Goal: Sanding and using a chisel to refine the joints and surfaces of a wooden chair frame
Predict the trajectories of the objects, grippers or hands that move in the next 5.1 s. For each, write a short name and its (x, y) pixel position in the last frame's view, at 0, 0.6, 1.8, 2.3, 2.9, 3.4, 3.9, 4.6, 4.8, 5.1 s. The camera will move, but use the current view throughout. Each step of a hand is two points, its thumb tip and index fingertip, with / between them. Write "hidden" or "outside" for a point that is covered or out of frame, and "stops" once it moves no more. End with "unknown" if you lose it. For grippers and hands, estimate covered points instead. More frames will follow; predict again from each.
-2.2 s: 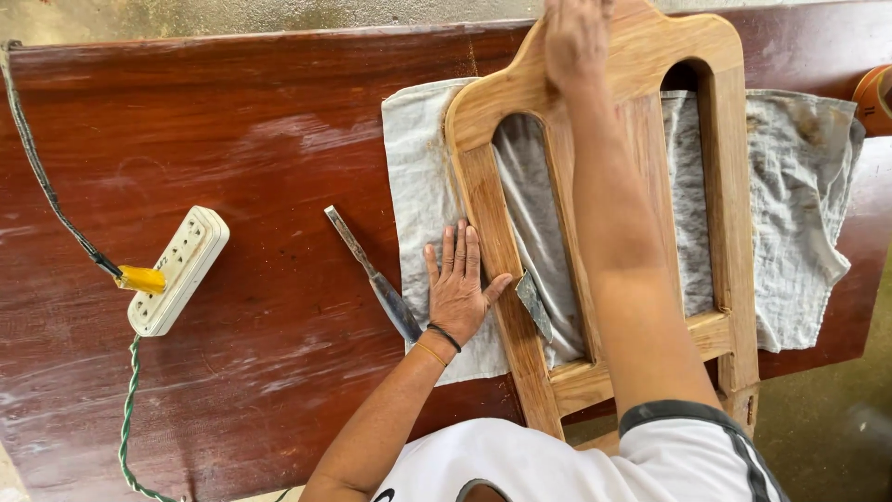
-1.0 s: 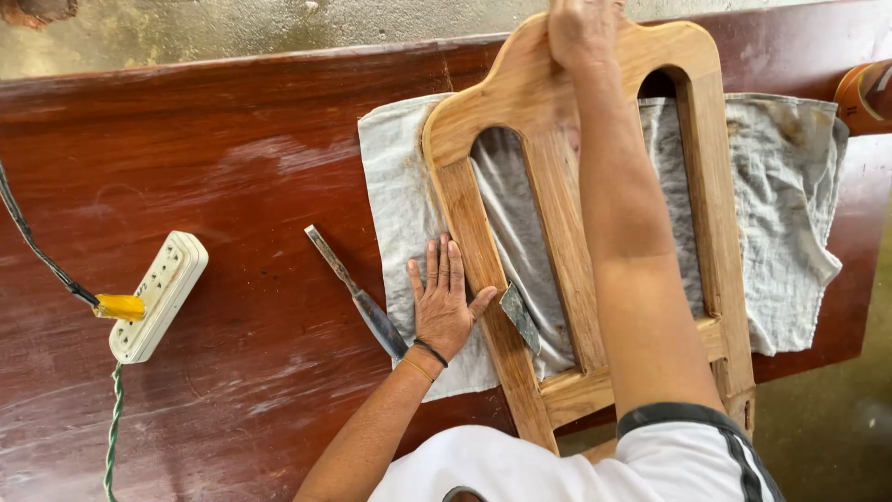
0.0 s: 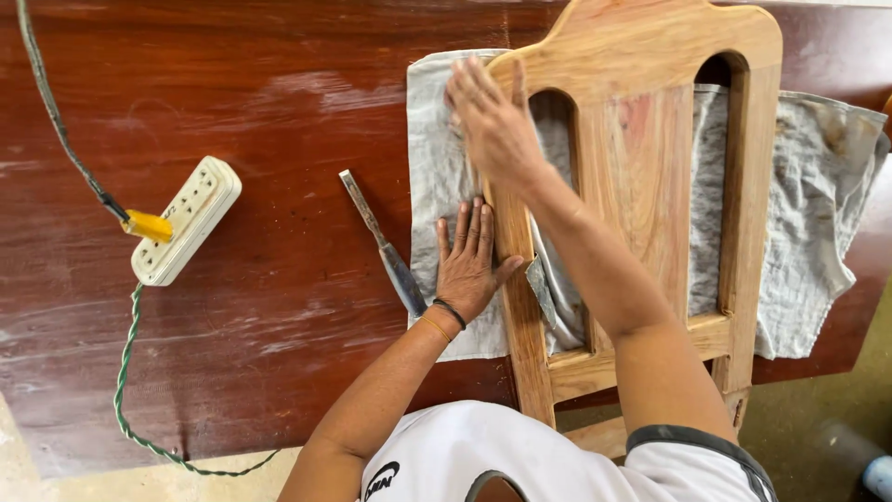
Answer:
left hand: (520, 258)/(484, 207) (519, 260)/(484, 210) (484, 63)/(478, 24) (502, 190)/(483, 161) (502, 210)/(476, 176) (501, 211)/(478, 180) (501, 213)/(479, 184) (501, 208)/(479, 174) (502, 209)/(479, 176) (506, 203)/(480, 154)
right hand: (464, 98)/(449, 58) (457, 107)/(449, 67) (613, 177)/(604, 148) (488, 119)/(478, 88) (485, 93)/(465, 79) (479, 129)/(452, 103) (462, 112)/(451, 98) (476, 103)/(464, 68) (501, 84)/(500, 46) (553, 111)/(552, 72)

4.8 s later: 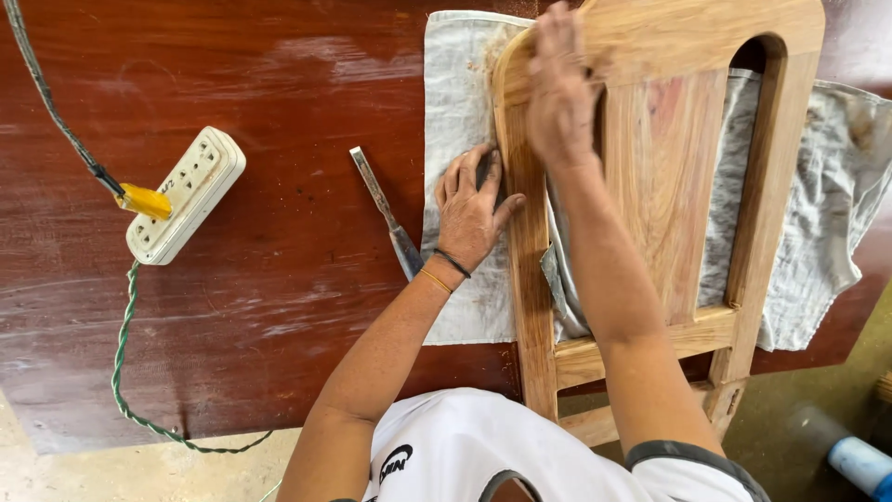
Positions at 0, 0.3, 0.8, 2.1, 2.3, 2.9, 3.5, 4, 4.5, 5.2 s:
metal chisel with dark blue handle: (392, 224) (392, 224) (392, 224) (392, 224) (392, 224) (380, 229) (519, 282) (501, 234) (494, 244) (495, 230)
dark gray sandpaper piece: (552, 279) (552, 279) (549, 275) (543, 238) (542, 232) (598, 243) stops
left hand: (522, 199)/(499, 161) (526, 192)/(502, 138) (466, 128)/(467, 98) (522, 327)/(500, 327) (504, 282)/(498, 285) (512, 138)/(500, 142) (509, 115)/(505, 130) (512, 176)/(513, 177) (513, 172)/(514, 169) (509, 163)/(510, 166)
right hand: (530, 63)/(532, 20) (587, 96)/(589, 52) (553, 292)/(573, 255) (504, 170)/(472, 138) (537, 256)/(527, 234) (404, 285)/(408, 280) (511, 316)/(513, 289) (485, 270)/(510, 246) (484, 266)/(491, 240) (487, 250)/(507, 220)

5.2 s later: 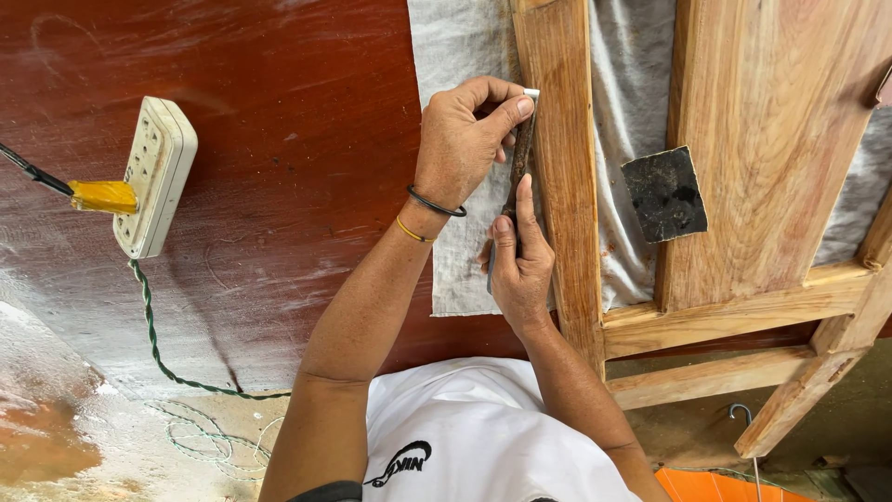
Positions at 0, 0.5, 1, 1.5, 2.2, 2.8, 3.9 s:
metal chisel with dark blue handle: (516, 192) (518, 190) (518, 188) (518, 189) (517, 175) (519, 185) (516, 148)
left hand: (526, 105)/(528, 109) (527, 102)/(529, 105) (526, 100)/(527, 107) (528, 100)/(530, 108) (527, 85)/(529, 89) (528, 91)/(530, 95) (522, 47)/(525, 52)
right hand: (503, 223)/(529, 181) (505, 221)/(529, 180) (505, 221)/(527, 179) (507, 222)/(529, 180) (504, 212)/(527, 168) (505, 216)/(527, 173) (503, 185)/(525, 138)

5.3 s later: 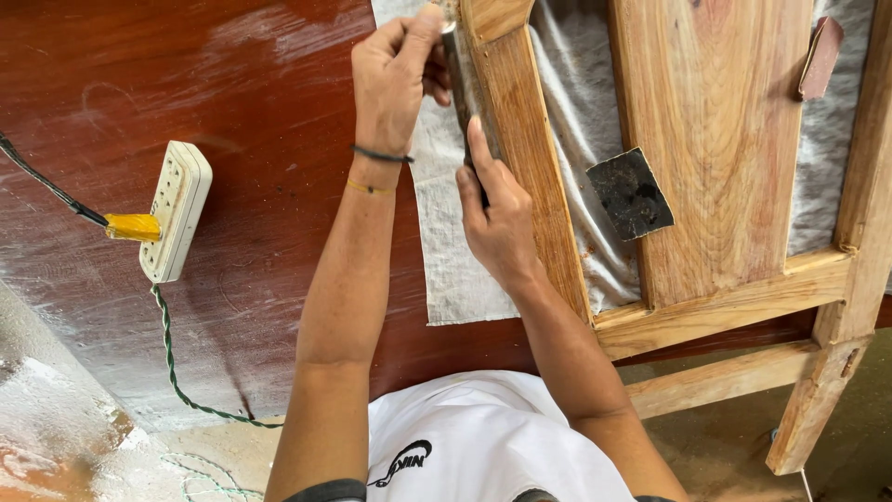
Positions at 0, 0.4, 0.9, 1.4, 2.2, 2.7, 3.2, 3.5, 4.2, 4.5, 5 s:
metal chisel with dark blue handle: (467, 123) (532, 237) (536, 258) (581, 315) (520, 278) (518, 265) (516, 263) (514, 255) (520, 268) stops
left hand: (442, 21)/(454, 42) (488, 67)/(468, 69) (521, 180)/(502, 177) (515, 173)/(499, 185) (517, 214)/(517, 216) (513, 201)/(514, 206) (511, 194)/(512, 200) (509, 187)/(511, 189) (516, 206)/(516, 213) (516, 203)/(516, 209) (513, 197)/(513, 205)
right hand: (465, 173)/(480, 126) (520, 264)/(535, 226) (526, 289)/(543, 249) (566, 342)/(588, 305) (517, 300)/(528, 269) (512, 293)/(523, 261) (509, 287)/(522, 257) (507, 282)/(519, 251) (513, 296)/(526, 267) (512, 293)/(526, 262) (510, 289)/(522, 258)

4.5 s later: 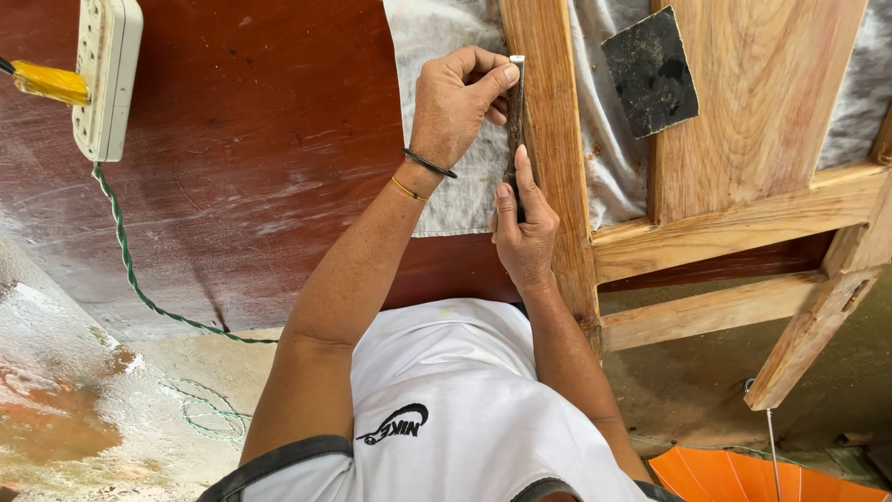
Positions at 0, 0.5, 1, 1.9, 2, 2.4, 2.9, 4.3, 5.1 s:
metal chisel with dark blue handle: (514, 153) (512, 147) (508, 137) (526, 209) (524, 208) (524, 204) (523, 194) (522, 182) (536, 245)
left hand: (514, 70)/(514, 79) (511, 60)/(510, 72) (510, 47)/(509, 59) (523, 140)/(524, 145) (525, 137)/(525, 141) (528, 136)/(528, 140) (526, 122)/(524, 127) (525, 104)/(521, 110) (528, 188)/(529, 182)
right hand: (504, 188)/(522, 150) (501, 182)/(518, 144) (500, 173)/(516, 134) (520, 239)/(536, 205) (518, 236)/(532, 202) (516, 235)/(531, 202) (515, 224)/(529, 190) (514, 212)/(528, 176) (533, 271)/(544, 244)

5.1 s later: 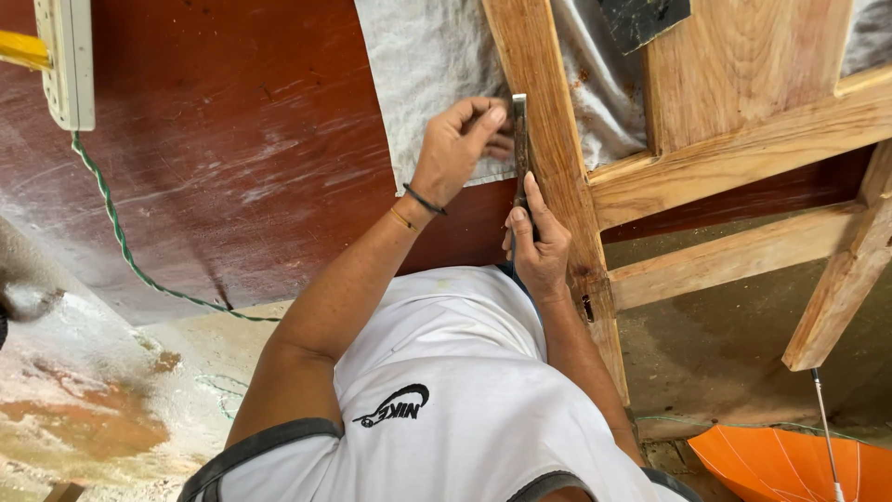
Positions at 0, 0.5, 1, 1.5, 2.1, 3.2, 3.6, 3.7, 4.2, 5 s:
metal chisel with dark blue handle: (521, 183) (511, 152) (523, 195) (524, 183) (524, 182) (552, 187) (559, 250) (546, 246) (535, 233) (534, 232)
left hand: (505, 116)/(507, 113) (504, 76)/(503, 81) (519, 124)/(517, 128) (519, 119)/(517, 123) (518, 116)/(517, 121) (518, 122)/(515, 129) (531, 144)/(524, 149) (518, 131)/(516, 141) (536, 174)/(532, 177) (533, 168)/(529, 171)
right hand: (521, 212)/(530, 180) (506, 185)/(516, 149) (521, 220)/(529, 188) (521, 213)/(530, 183) (522, 214)/(531, 182) (545, 220)/(566, 187) (556, 273)/(572, 244) (544, 273)/(555, 244) (534, 261)/(543, 233) (529, 255)/(539, 228)

